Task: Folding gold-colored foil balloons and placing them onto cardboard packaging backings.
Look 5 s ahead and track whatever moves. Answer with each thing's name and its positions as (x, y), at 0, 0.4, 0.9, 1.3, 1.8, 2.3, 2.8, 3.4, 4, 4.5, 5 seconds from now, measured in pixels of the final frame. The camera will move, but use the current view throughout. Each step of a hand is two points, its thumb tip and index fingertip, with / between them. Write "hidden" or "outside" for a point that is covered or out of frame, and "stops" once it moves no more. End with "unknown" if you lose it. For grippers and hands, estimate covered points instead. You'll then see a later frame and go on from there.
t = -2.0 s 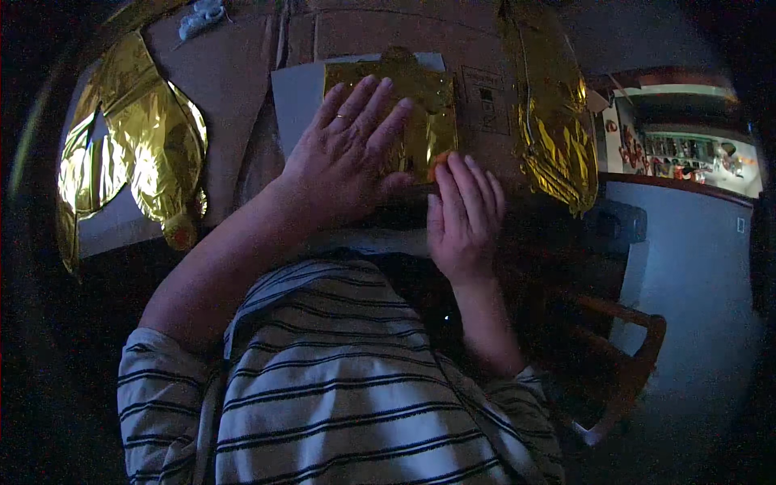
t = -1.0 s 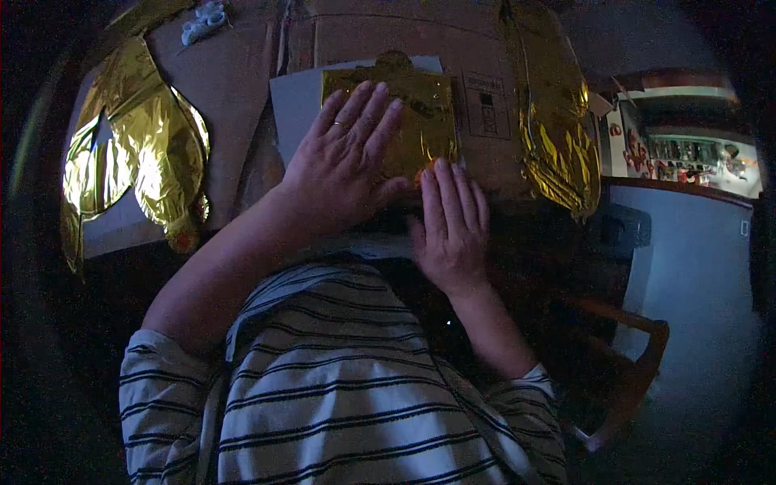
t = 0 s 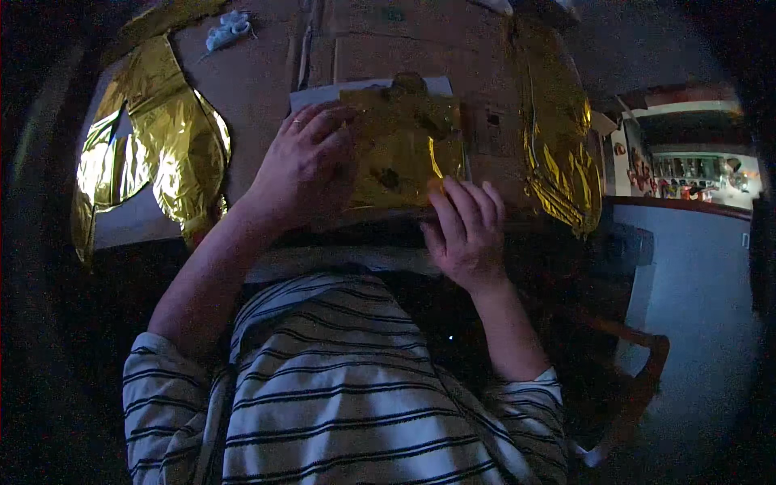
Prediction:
folded gold foil balloon: (400, 149) (403, 156) (415, 174) (419, 184) (415, 214) (412, 148) (398, 157) (397, 150) (391, 152) (384, 153) (377, 154)
left hand: (345, 161)/(359, 124) (347, 167)/(364, 135) (354, 190)/(373, 155) (349, 209)/(374, 161) (376, 245)/(400, 221) (365, 128)/(371, 133) (326, 163)/(308, 118) (378, 185)/(350, 105) (376, 184)/(348, 105) (372, 189)/(342, 111) (358, 188)/(335, 108)
right hand: (430, 223)/(435, 188) (432, 222)/(436, 189) (451, 224)/(444, 204) (460, 230)/(451, 215) (473, 257)/(465, 236) (463, 149)/(456, 138) (434, 144)/(433, 143) (432, 142)/(434, 140) (432, 139)/(436, 94) (427, 140)/(434, 88) (411, 148)/(418, 94)

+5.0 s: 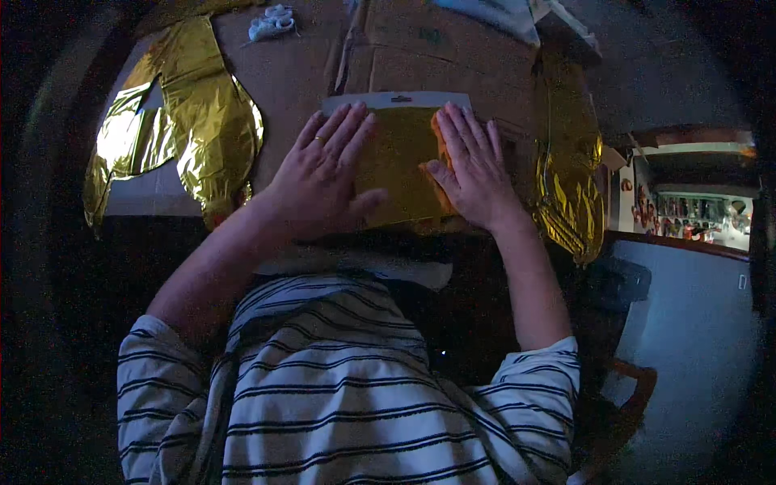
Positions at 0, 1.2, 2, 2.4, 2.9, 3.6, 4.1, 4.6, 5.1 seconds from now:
folded gold foil balloon: (400, 165) (416, 169) (408, 166) (414, 169) (409, 149) (417, 140) (418, 136) stops
left hand: (380, 194)/(368, 117) (394, 183)/(390, 112) (310, 159)/(315, 121) (359, 217)/(390, 161) (364, 206)/(391, 173) (370, 187)/(390, 158) (362, 175)/(386, 149) (362, 171)/(387, 145) (362, 162)/(381, 142)
right hand: (432, 163)/(445, 114) (442, 242)/(451, 211) (437, 236)/(442, 213) (445, 225)/(445, 219) (446, 212)/(449, 204) (445, 218)/(441, 208) (422, 196)/(437, 179) (409, 214)/(411, 181) (402, 221)/(406, 178)

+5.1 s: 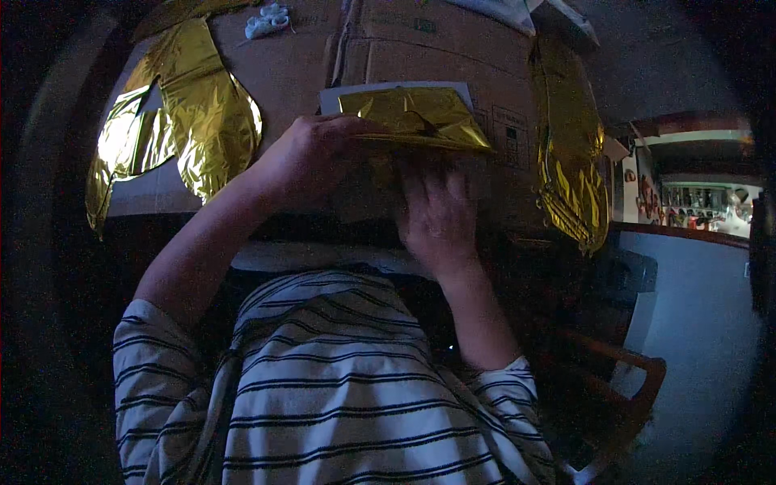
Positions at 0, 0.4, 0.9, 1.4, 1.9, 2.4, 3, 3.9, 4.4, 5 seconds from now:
folded gold foil balloon: (412, 119) (412, 134) (411, 141) (408, 142) (413, 134) (417, 129) (414, 132) (409, 147) stops
small white ribbon coil: hidden hidden (274, 20) (305, 27) (452, 208) hidden hidden hidden hidden hidden
left hand: (359, 151)/(378, 131) (365, 182)/(390, 149) (363, 187)/(388, 158) (372, 192)/(392, 162) (365, 182)/(383, 150) (366, 171)/(389, 142) (367, 171)/(392, 144) (401, 193)/(391, 102) (395, 206)/(382, 107) (388, 195)/(350, 88)
right hand: (402, 210)/(404, 166) (444, 210)/(450, 198) (309, 28)/(309, 20) (314, 30)/(316, 22) (471, 218)/(469, 211) (424, 187)/(427, 181) (413, 202)/(416, 182) (433, 137)/(439, 91) (429, 139)/(439, 88) unknown

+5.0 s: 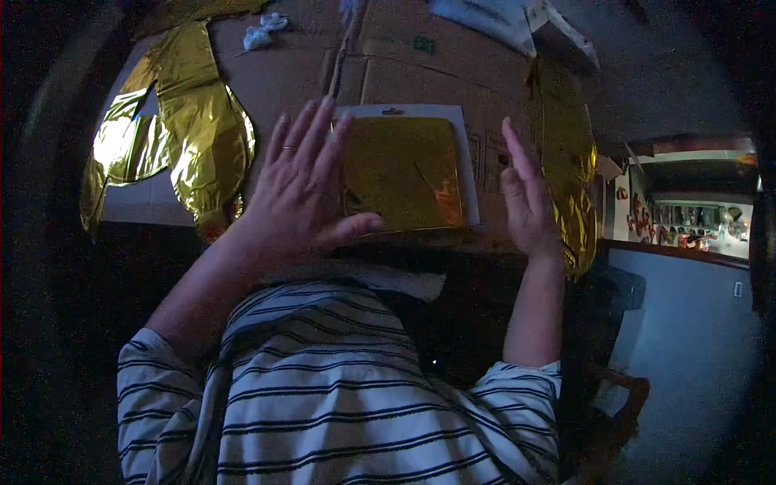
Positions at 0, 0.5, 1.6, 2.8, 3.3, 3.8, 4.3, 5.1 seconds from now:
clear plastic packaging bag: hidden hidden hidden (478, 5) outside (453, 22) (468, 14) (445, 85)
left hand: (374, 222)/(342, 112) (374, 227)/(360, 122) (366, 238)/(344, 115) (362, 71)/(381, 37) outside outside/(404, 4) (433, 18)/(414, 16) (407, 92)/(429, 80)

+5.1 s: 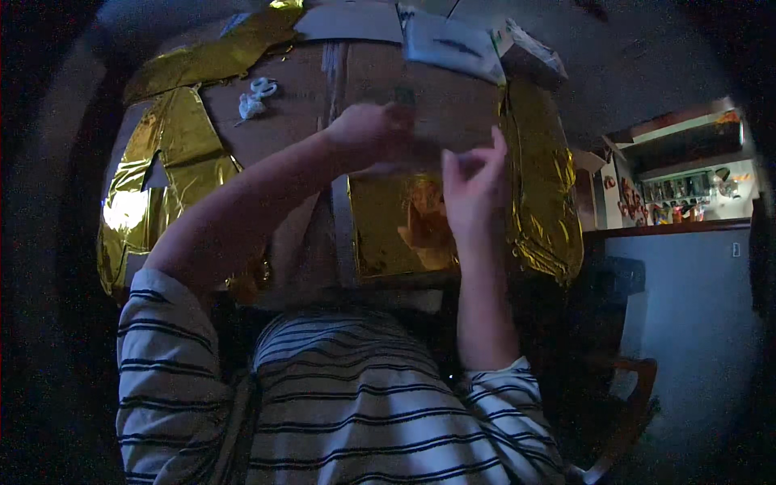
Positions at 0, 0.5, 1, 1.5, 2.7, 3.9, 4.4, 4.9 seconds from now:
folded gold foil balloon: (404, 224) (404, 224) (404, 224) (404, 224) (427, 275) (407, 257) (401, 251) (395, 244)
white cardboard backing card: (398, 222) (398, 222) (398, 222) (398, 222) (427, 271) (410, 253) (404, 247) (395, 242)
clear plastic packaging bag: (427, 139) (433, 120) (414, 114) (402, 131) (398, 158) (387, 196) (400, 217) (395, 238)
left hand: (395, 148)/(412, 133) (401, 118)/(426, 108) (400, 109)/(401, 101) (386, 137)/(396, 121) (379, 158)/(384, 144) (373, 200)/(399, 175) (375, 240)/(393, 214) (376, 270)/(399, 252)
right hand: (454, 153)/(480, 132) (404, 122)/(412, 111) (411, 131)/(412, 122) (450, 284)/(473, 259) (444, 315)/(448, 304) (433, 296)/(437, 284) (422, 288)/(429, 273) (417, 299)/(411, 289)

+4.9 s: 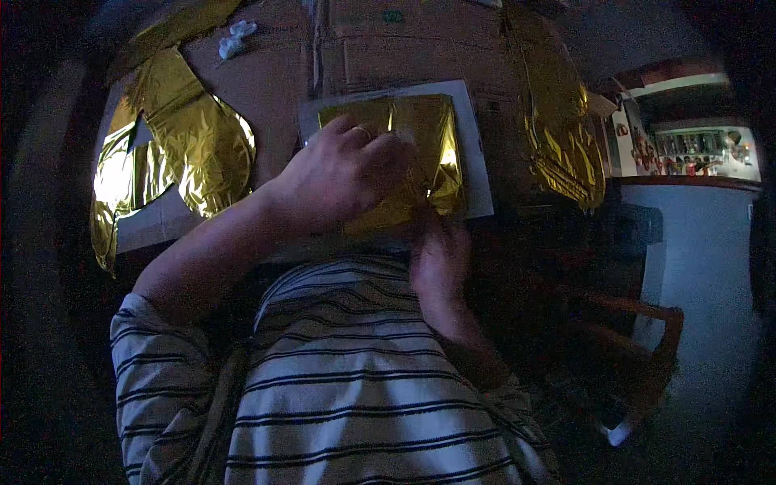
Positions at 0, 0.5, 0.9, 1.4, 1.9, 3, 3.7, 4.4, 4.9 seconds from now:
folded gold foil balloon: (398, 161) (392, 186) (382, 188) (365, 195) (368, 194) (361, 178) (354, 165) (343, 167) (361, 180)
white cardboard backing card: (398, 160) (392, 186) (384, 189) (365, 202) (364, 201) (356, 186) (348, 172) (335, 172) (357, 182)
clear plastic packaging bag: (394, 143) (386, 169) (381, 177) (362, 191) (364, 191) (357, 176) (352, 166) (340, 170) (360, 182)
left hand: (375, 183)/(400, 158) (366, 208)/(400, 179) (317, 266)/(320, 235) (357, 261)/(353, 227) (358, 273)/(358, 238) (355, 258)/(364, 241) (357, 253)/(371, 237) (344, 271)/(357, 255) (303, 261)/(301, 240)
right hand: (427, 220)/(420, 211) (424, 227)/(433, 213) (422, 225)/(435, 206) (400, 235)/(412, 218) (403, 232)/(403, 225) (390, 228)/(380, 228) (383, 213)/(382, 212) (462, 212)/(464, 205) (430, 243)/(422, 234)

